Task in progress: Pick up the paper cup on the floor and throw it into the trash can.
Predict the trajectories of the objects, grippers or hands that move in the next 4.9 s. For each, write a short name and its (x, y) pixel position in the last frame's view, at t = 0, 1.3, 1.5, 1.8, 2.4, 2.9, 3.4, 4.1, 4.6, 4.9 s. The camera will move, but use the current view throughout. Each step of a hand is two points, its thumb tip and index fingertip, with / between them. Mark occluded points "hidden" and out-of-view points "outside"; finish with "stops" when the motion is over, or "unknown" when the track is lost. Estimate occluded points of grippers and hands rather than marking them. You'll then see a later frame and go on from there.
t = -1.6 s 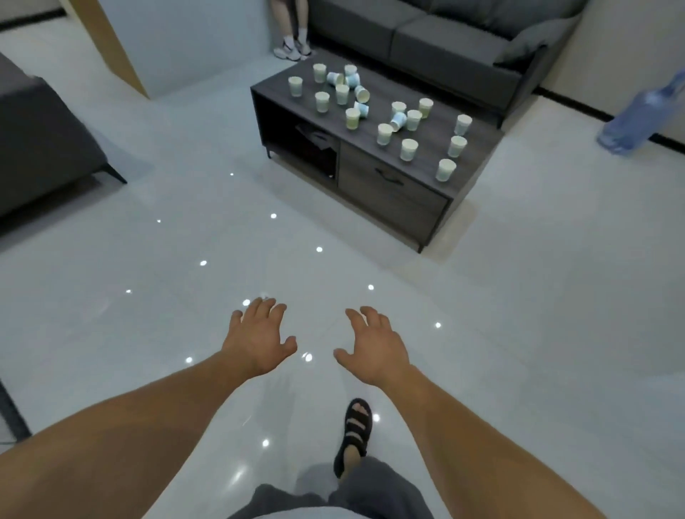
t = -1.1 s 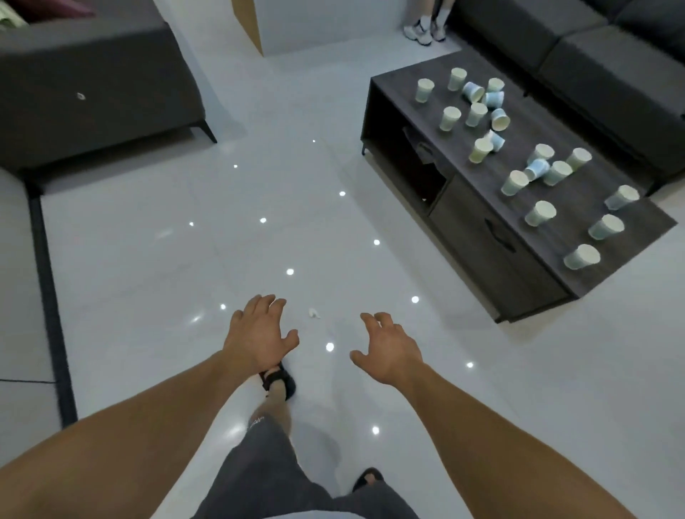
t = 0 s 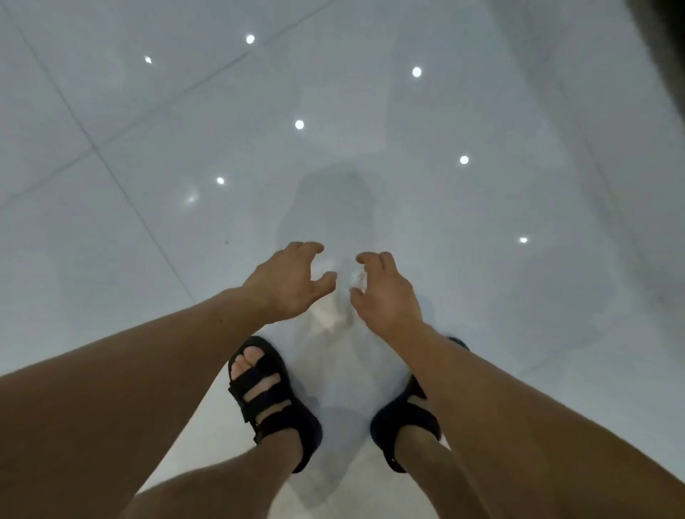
small white paper scrap: (362, 280) hidden outside outside hidden hidden hidden hidden outside outside

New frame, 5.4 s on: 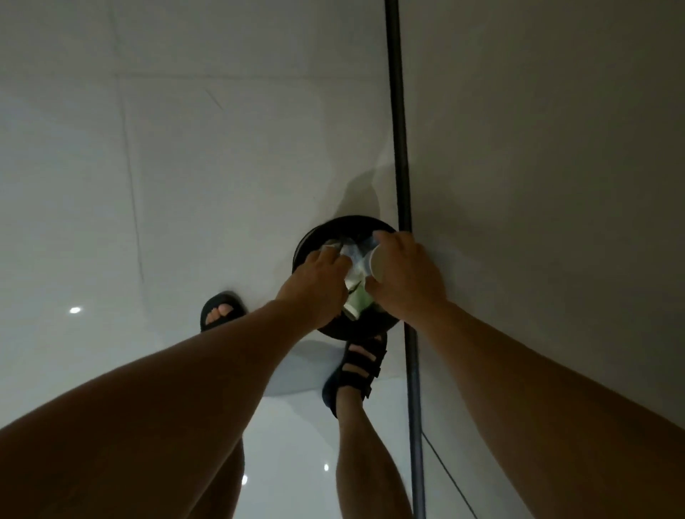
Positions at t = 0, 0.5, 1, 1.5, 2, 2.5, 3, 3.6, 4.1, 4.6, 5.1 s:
white and blue paper cup: (372, 261) (369, 282) (376, 275) hidden hidden hidden hidden hidden hidden hidden hidden
left hand: (343, 282)/(347, 257) (345, 297)/(352, 262) (348, 293)/(347, 243) (176, 429)/(155, 270) unknown
right hand: (364, 280)/(378, 230) (372, 304)/(369, 252) (366, 309)/(381, 245) (260, 416)/(304, 247) unknown

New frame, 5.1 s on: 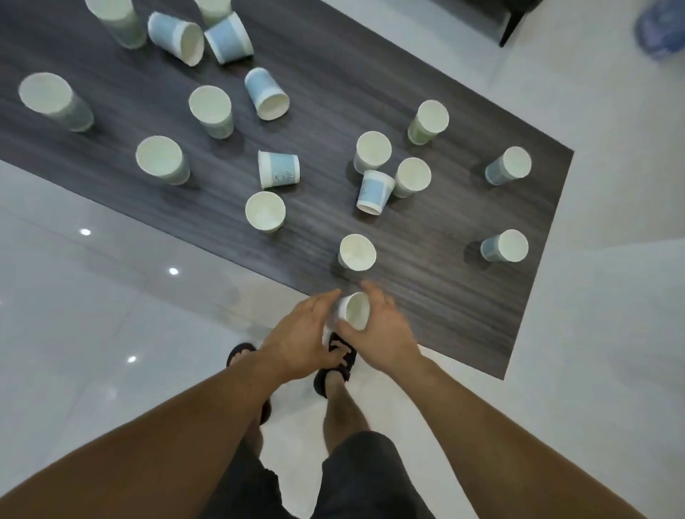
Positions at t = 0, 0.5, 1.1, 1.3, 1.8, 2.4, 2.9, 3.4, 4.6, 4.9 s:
white and blue paper cup: (352, 311) (264, 324) (321, 278) (377, 287) outside outside outside outside outside outside
white and blue paper cup: (356, 253) (351, 253) (402, 285) (467, 326) outside outside outside outside outside outside
left hand: (345, 351)/(337, 287) (264, 346)/(252, 291) (327, 308)/(323, 244) (379, 332)/(393, 256) outside outside outside outside outside outside
right hand: (334, 319)/(362, 279) (339, 267)/(358, 218) (402, 302)/(411, 265) (462, 353)/(489, 306) outside outside outside outside outside outside

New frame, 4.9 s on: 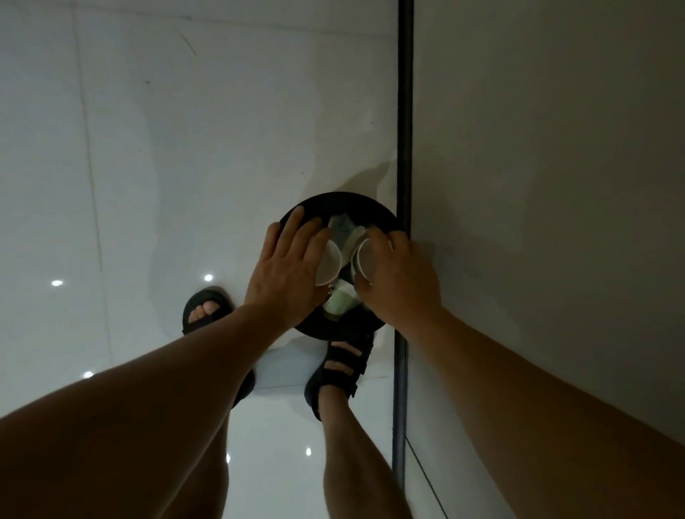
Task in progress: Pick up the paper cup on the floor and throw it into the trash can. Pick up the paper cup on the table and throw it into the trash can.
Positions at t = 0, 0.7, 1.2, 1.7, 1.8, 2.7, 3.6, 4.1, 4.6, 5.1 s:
white and blue paper cup: (327, 262) (310, 268) stops
white and blue paper cup: (364, 260) (347, 269) stops
left hand: (327, 293)/(322, 230) (334, 293)/(330, 233) (338, 319)/(312, 236) (227, 373)/(160, 238) (81, 446)/outside unknown
right hand: (354, 276)/(372, 227) (352, 306)/(371, 242) (345, 306)/(372, 235) (276, 359)/(304, 226) (204, 422)/(233, 228) unknown

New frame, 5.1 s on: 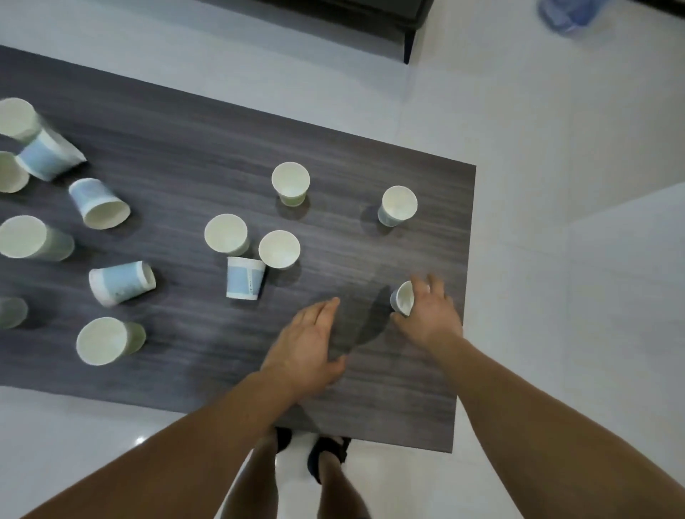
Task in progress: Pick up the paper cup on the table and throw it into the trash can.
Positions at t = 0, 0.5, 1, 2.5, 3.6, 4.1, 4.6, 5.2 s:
white and blue paper cup: (402, 299) (333, 295) (326, 316) hidden hidden hidden outside outside
white and blue paper cup: (397, 205) (397, 205) (383, 214) hidden hidden hidden outside outside
left hand: (348, 351)/(334, 290) (340, 320)/(342, 276) (334, 334)/(323, 284) unknown
right hand: (394, 313)/(414, 273) (322, 294)/(338, 254) (377, 226)/(384, 194) unknown

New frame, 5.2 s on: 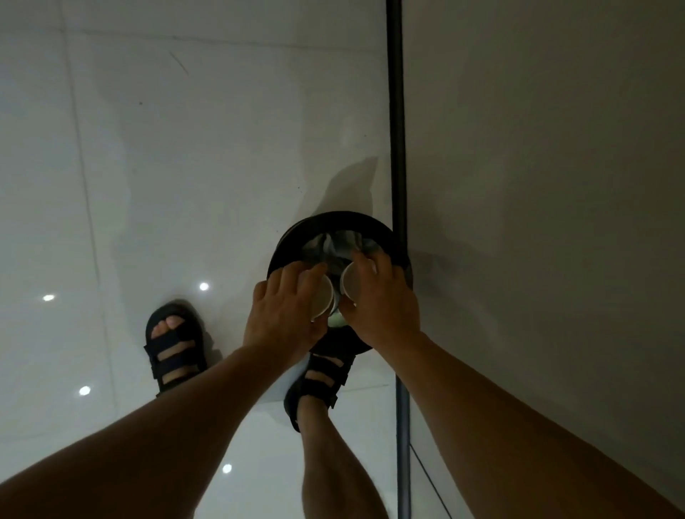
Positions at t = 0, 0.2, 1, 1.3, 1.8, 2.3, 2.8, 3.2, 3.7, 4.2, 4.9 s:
left hand: (324, 330)/(319, 270) (347, 328)/(331, 269) (155, 364)/(92, 149) unknown
right hand: (335, 300)/(355, 249) (332, 302)/(352, 249) (306, 353)/(357, 199) unknown

